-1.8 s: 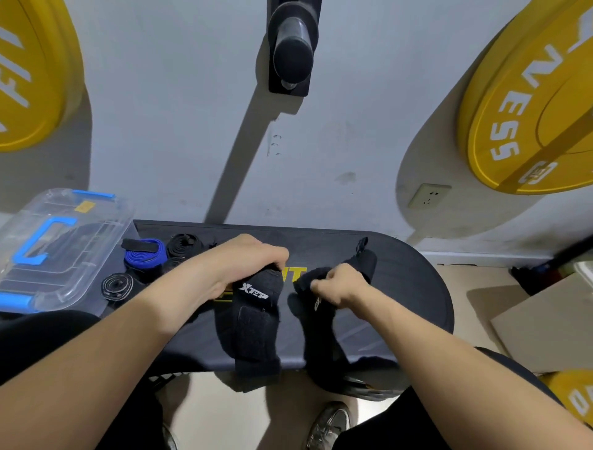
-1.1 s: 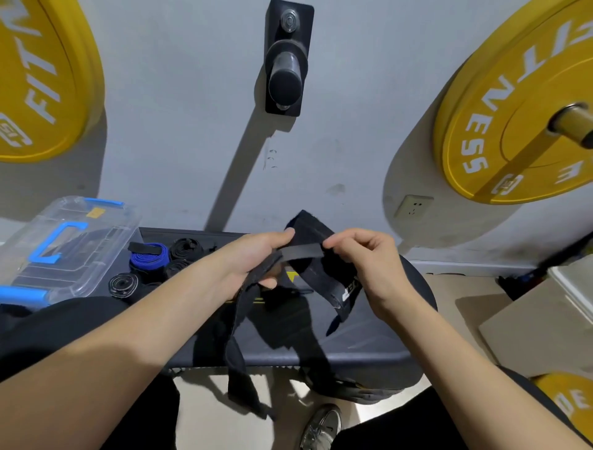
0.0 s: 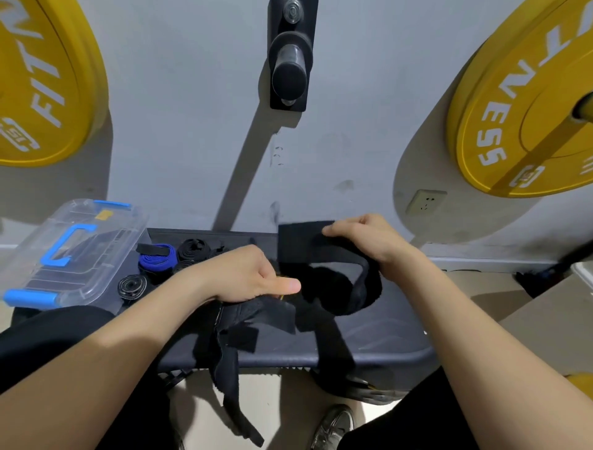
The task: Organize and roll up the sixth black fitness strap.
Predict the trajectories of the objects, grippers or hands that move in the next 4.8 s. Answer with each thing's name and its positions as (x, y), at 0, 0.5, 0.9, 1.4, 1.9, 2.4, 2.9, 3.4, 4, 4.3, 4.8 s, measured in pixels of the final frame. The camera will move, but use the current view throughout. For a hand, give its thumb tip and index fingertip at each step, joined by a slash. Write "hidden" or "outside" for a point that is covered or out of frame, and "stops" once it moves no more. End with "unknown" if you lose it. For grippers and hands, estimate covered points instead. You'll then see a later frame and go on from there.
black XTEP fitness strap: (301, 269) (300, 286) (300, 283) (294, 271) (295, 291) (302, 298) (289, 274) (331, 264) (306, 235) (290, 232) (300, 218)
left hand: (301, 284)/(250, 294) (291, 255)/(287, 257) (286, 270)/(269, 282) (287, 231)/(287, 240) (298, 240)/(292, 262) (306, 285)/(296, 293) (283, 223)/(275, 212) (278, 245)/(281, 255) (297, 248)/(305, 227) (291, 203)/(277, 178) (303, 205)/(308, 204)
right hand: (326, 239)/(332, 246) (327, 275)/(318, 275) (322, 254)/(314, 265) (311, 253)/(293, 255) (301, 280)/(280, 279) (307, 279)/(301, 278) (300, 296)/(297, 300) (346, 226)/(321, 224) (320, 188)/(305, 193) (301, 250)/(288, 239) (312, 212)/(309, 194)

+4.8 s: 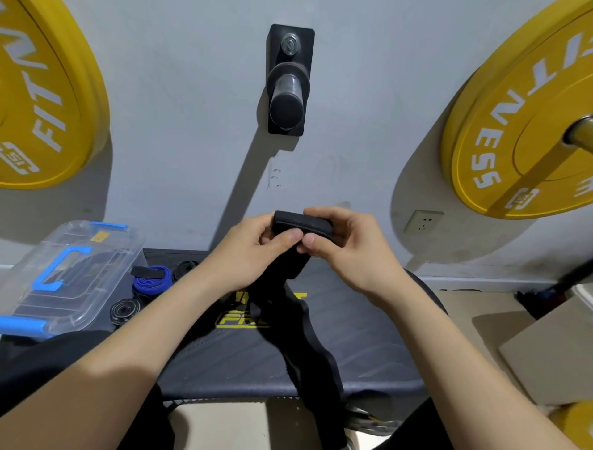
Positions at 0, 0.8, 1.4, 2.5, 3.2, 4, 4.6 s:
black XTEP fitness strap: (296, 243) (288, 249) (285, 248) (282, 243) (286, 235) (286, 236) (280, 235)
left hand: (300, 231)/(305, 230) (289, 213)/(291, 219) (287, 236)/(289, 219) (287, 238)/(285, 223) (291, 234)/(295, 222) (293, 248)/(292, 224) (288, 248)/(287, 222)
right hand: (309, 238)/(306, 219) (307, 224)/(300, 212) (302, 234)/(300, 225) (302, 225)/(296, 222) (299, 237)/(301, 220) (296, 239)/(297, 219) (294, 248)/(291, 246)

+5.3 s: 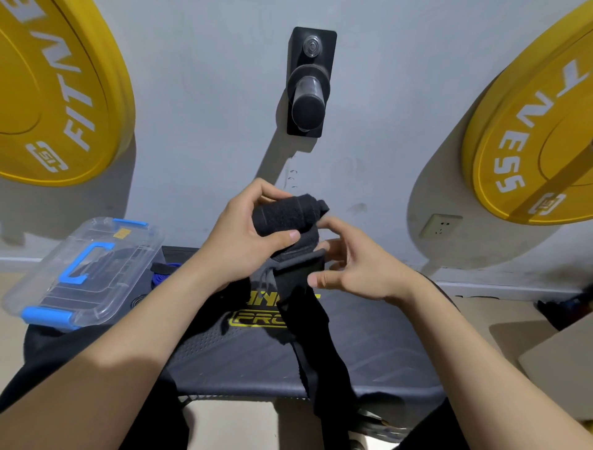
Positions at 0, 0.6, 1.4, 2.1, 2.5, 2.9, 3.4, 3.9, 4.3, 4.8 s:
black XTEP fitness strap: (289, 223) (292, 221) (304, 224) (304, 231) (292, 214) (298, 236) (291, 238) (294, 232) (297, 231) (289, 224)
left hand: (296, 234)/(289, 203) (287, 232)/(306, 192) (297, 241)/(300, 191) (290, 225)/(300, 220) (290, 223)/(297, 190) (299, 219)/(308, 201) (288, 249)/(307, 216) (297, 239)/(308, 211) (301, 220)/(303, 215) (285, 235)/(305, 204)
right hand: (310, 277)/(303, 233) (299, 239)/(297, 245) (318, 210)/(298, 219) (317, 212)/(306, 218) (307, 219)/(299, 216) (307, 223)/(298, 222) (306, 223)/(295, 235) (305, 245)/(312, 216) (309, 227)/(306, 219) (300, 258)/(323, 207)

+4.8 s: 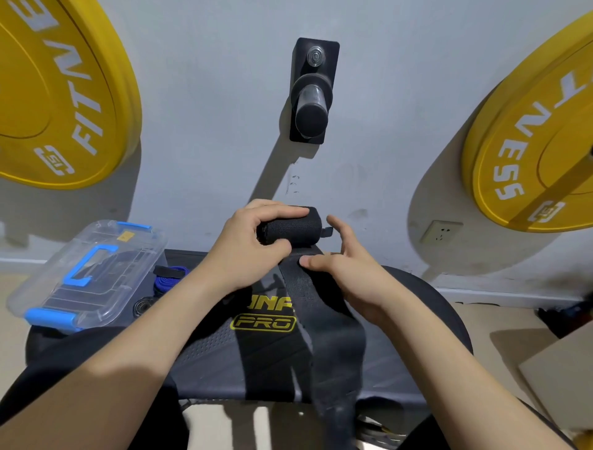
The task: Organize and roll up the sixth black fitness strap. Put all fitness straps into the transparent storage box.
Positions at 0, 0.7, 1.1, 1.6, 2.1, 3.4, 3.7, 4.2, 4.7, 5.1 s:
black XTEP fitness strap: (292, 229) (315, 247) (306, 243) (298, 245) (300, 243) (306, 250) (300, 264) (260, 242) (216, 291) (205, 319)
left hand: (287, 240)/(308, 210) (303, 254)/(308, 246) (304, 231)/(307, 230) (319, 267)/(282, 203) (315, 274)/(302, 212) (330, 276)/(291, 227) (313, 258)/(317, 225) (246, 220)/(267, 221) (212, 303)/(228, 256) (92, 302)/(44, 310)
right hand: (302, 263)/(324, 213) (365, 240)/(340, 206) (322, 224)/(296, 240) (305, 237)/(285, 254) (315, 224)/(295, 236) (314, 229)/(302, 249) (302, 233)/(302, 235) (266, 250)/(267, 254) (216, 315)/(204, 287) (199, 347)/(212, 305)

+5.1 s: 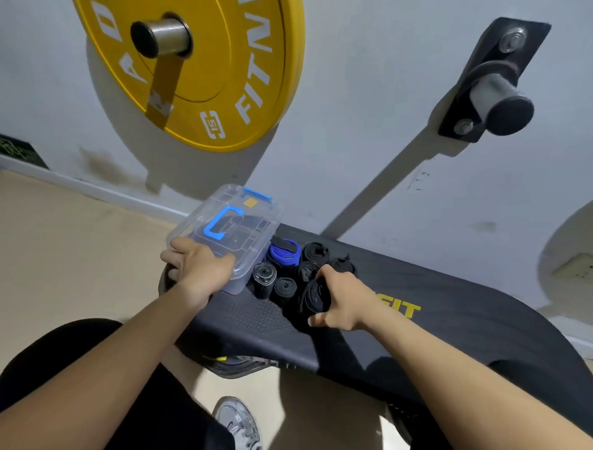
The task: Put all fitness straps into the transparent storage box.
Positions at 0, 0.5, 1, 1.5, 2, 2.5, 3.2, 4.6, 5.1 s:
black XTEP fitness strap: (315, 297) (306, 309) (315, 307) (315, 307) (315, 307) (315, 307) (315, 307) (396, 332) (403, 338)
transparent storage box: (229, 243) (220, 232) (313, 213) (437, 307) (435, 338) (424, 334) (425, 328) (420, 321) (420, 321)
clear lid with blue handle: (226, 225) (217, 216) (312, 197) (436, 288) (435, 319) (456, 304) (531, 333) (532, 340) (532, 340)
left hand: (228, 257)/(194, 254) (210, 245)/(187, 250) (264, 222)/(239, 189) (391, 282)/(392, 279) (370, 320)/(380, 288) (362, 332)/(365, 295) (389, 304)/(383, 283) (334, 287)/(341, 267) (329, 284)/(351, 257)
right hand: (311, 322)/(323, 285) (300, 341)/(326, 310) (410, 212)/(420, 205) (525, 299)/(503, 319) (435, 334)/(439, 319) (433, 330)/(440, 315) (527, 359)/(528, 340) (395, 338)/(404, 320) (387, 304)/(402, 321)

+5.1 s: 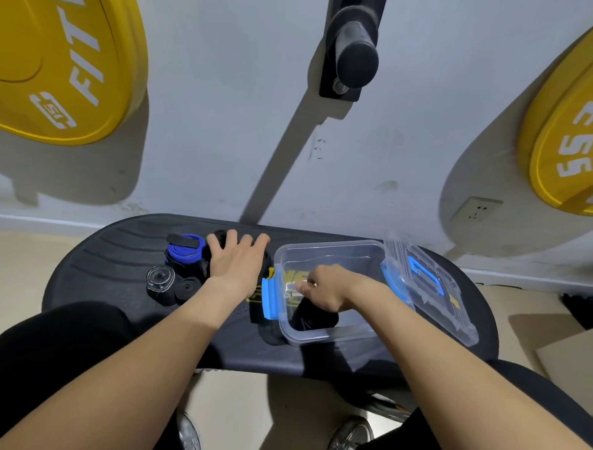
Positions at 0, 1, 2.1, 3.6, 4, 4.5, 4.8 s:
clear lid with blue handle: (430, 286) (430, 286) (430, 286) (430, 286) (432, 290) (434, 296) (435, 301)
rolled black strap: (259, 264) (308, 277) hidden (301, 280) (301, 280) hidden hidden
rolled black strap: (218, 268) (218, 268) (295, 252) (344, 311) stops
rolled black strap: (219, 239) (219, 239) (219, 239) (219, 254) (276, 216) (351, 281) (355, 286)
left hand: (240, 273)/(260, 240) (288, 288)/(267, 283) (318, 263)/(288, 233) (211, 279)/(232, 246) (276, 234)/(268, 203) (335, 277)/(364, 263) (330, 282)/(359, 269)
right hand: (296, 282)/(316, 296) (302, 284)/(328, 263) (285, 286)/(289, 238) (329, 271)/(323, 267) (376, 251)/(386, 235) (407, 320)/(420, 278) (400, 300)/(412, 273)

